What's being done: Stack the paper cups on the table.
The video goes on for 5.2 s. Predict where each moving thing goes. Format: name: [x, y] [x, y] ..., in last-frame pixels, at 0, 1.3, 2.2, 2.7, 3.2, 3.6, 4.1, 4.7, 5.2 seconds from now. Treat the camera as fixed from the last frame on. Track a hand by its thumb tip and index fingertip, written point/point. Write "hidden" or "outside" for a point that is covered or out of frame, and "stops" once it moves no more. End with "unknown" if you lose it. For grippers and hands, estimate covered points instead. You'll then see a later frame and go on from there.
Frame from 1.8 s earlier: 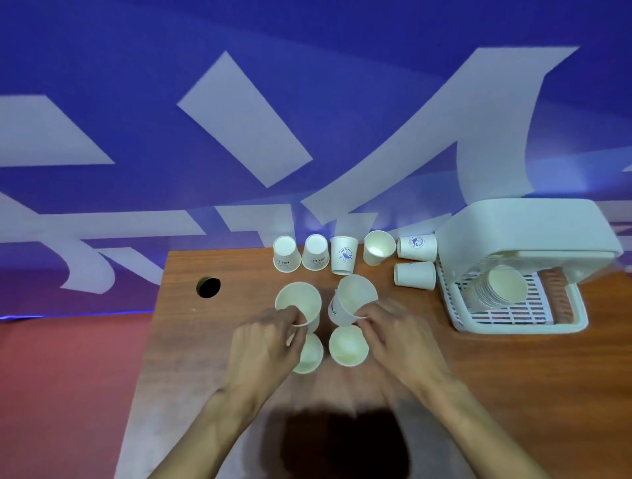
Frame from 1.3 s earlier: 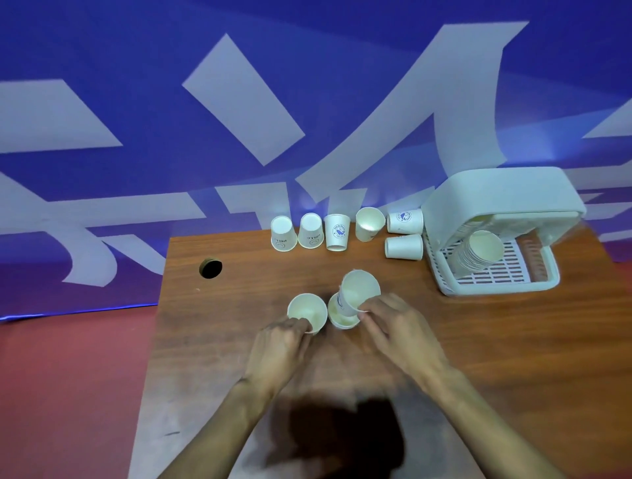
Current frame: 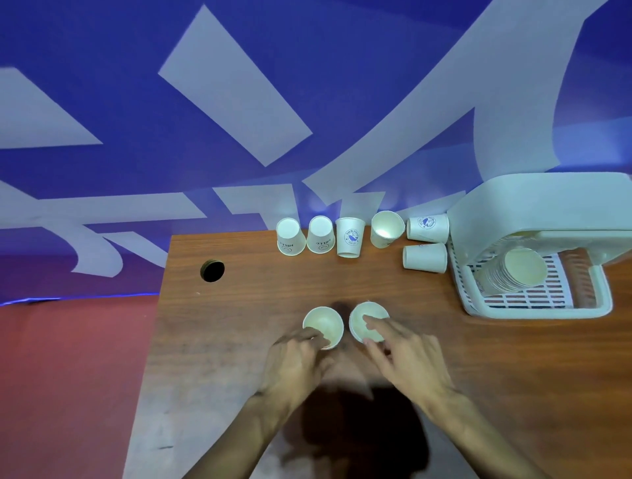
white paper cup: [290, 237] [298, 296] [320, 292] [325, 326] [326, 323] [331, 325] stops
white paper cup: [386, 228] [382, 265] [386, 285] [380, 313] [369, 318] [375, 323] [374, 331] stops
white paper cup: [321, 234] [321, 234] [321, 234] [321, 234] [321, 234] [321, 234] [321, 234] [323, 240] [306, 286]
white paper cup: [350, 237] [350, 237] [350, 237] [350, 237] [350, 237] [350, 237] [350, 237] [345, 240] [351, 258]
left hand: [331, 360]/[328, 347] [307, 308]/[290, 301] [325, 312]/[318, 313] [327, 362]/[314, 363] [334, 342]/[326, 341] [334, 351]/[324, 352] [320, 248]/[315, 229] [326, 249]/[319, 233] [314, 266]/[303, 260]
right hand: [369, 342]/[368, 325] [383, 281]/[382, 276] [391, 313]/[386, 305] [381, 337]/[376, 331] [366, 337]/[362, 338] [372, 340]/[371, 341] [407, 269]/[402, 261] [346, 248]/[355, 223] [360, 255]/[362, 256]

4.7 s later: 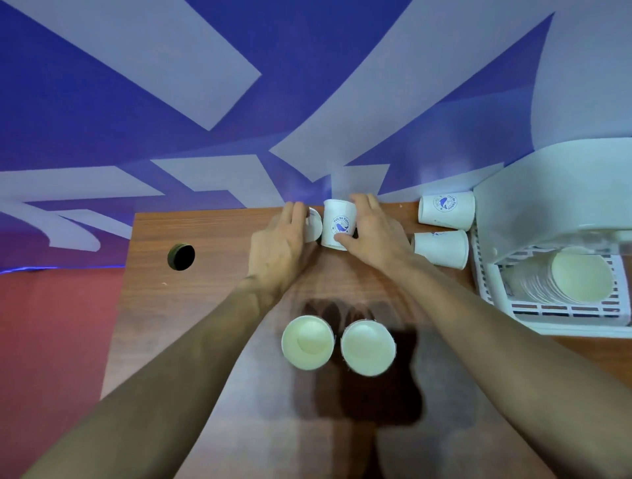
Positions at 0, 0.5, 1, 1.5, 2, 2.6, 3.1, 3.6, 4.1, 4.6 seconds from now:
white paper cup: [310, 225] [289, 280] [301, 268] [306, 354] [307, 352] [315, 330] [315, 335] stops
white paper cup: [339, 224] [344, 248] [371, 260] [385, 329] [382, 350] [367, 337] [366, 344] stops
white paper cup: [446, 209] [446, 209] [446, 209] [446, 209] [446, 209] [446, 209] [446, 209] [446, 209] [452, 222] [368, 227]
white paper cup: [441, 249] [441, 249] [441, 249] [441, 249] [441, 249] [441, 249] [441, 249] [439, 246] [429, 256] [412, 261]
left hand: [310, 238]/[301, 219] [297, 259]/[283, 250] [300, 300]/[286, 303] [297, 399]/[287, 404] [307, 403]/[290, 408] [314, 364]/[308, 370] [320, 374]/[309, 363] [429, 226]/[427, 225] [446, 228]/[469, 202] [375, 254]/[362, 251]
right hand: [338, 236]/[351, 203] [354, 247]/[357, 248] [377, 293]/[375, 283] [391, 382]/[386, 374] [385, 406]/[382, 397] [364, 372]/[366, 373] [373, 377]/[368, 358] [433, 262]/[466, 243] [443, 262]/[451, 251] [416, 286]/[416, 284]

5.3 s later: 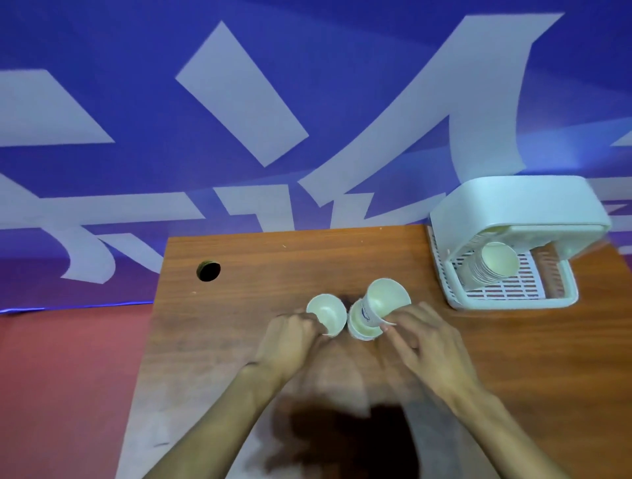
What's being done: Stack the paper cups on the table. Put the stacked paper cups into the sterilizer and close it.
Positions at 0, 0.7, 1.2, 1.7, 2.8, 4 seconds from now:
stack of white paper cups: [326, 317] [327, 312] [328, 312] [425, 306] [542, 258] [535, 266]
stack of white paper cups: [363, 324] [367, 319] [369, 320] [474, 305] [557, 259] [583, 260]
white paper cup: [384, 301] [367, 317] hidden hidden hidden hidden
left hand: [329, 333]/[324, 330] [329, 328]/[327, 326] [300, 363]/[312, 344] [411, 341]/[409, 331] [526, 311]/[538, 294] [535, 236]/[533, 224]
right hand: [387, 325]/[386, 327] [364, 350]/[369, 336] [380, 365]/[378, 350] [472, 332]/[486, 328] [562, 280]/[558, 272] [601, 234]/[594, 216]

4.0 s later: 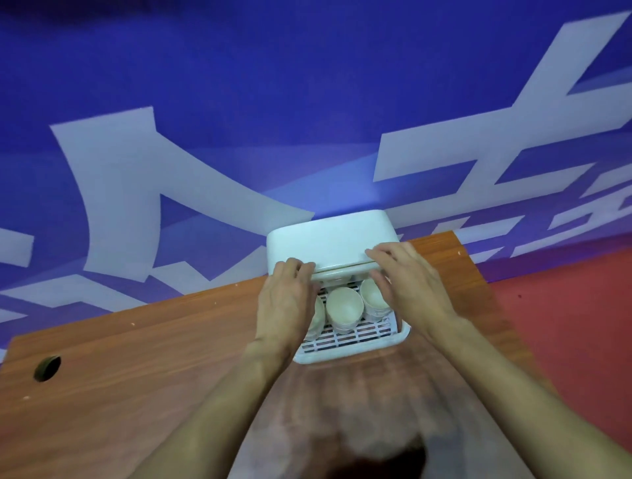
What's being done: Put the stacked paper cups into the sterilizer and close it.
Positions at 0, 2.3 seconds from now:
clear sterilizer lid: [344, 272] [348, 309]
left hand: [314, 286]/[309, 273] [317, 361]/[321, 355]
right hand: [375, 272]/[369, 254] [393, 358]/[390, 362]

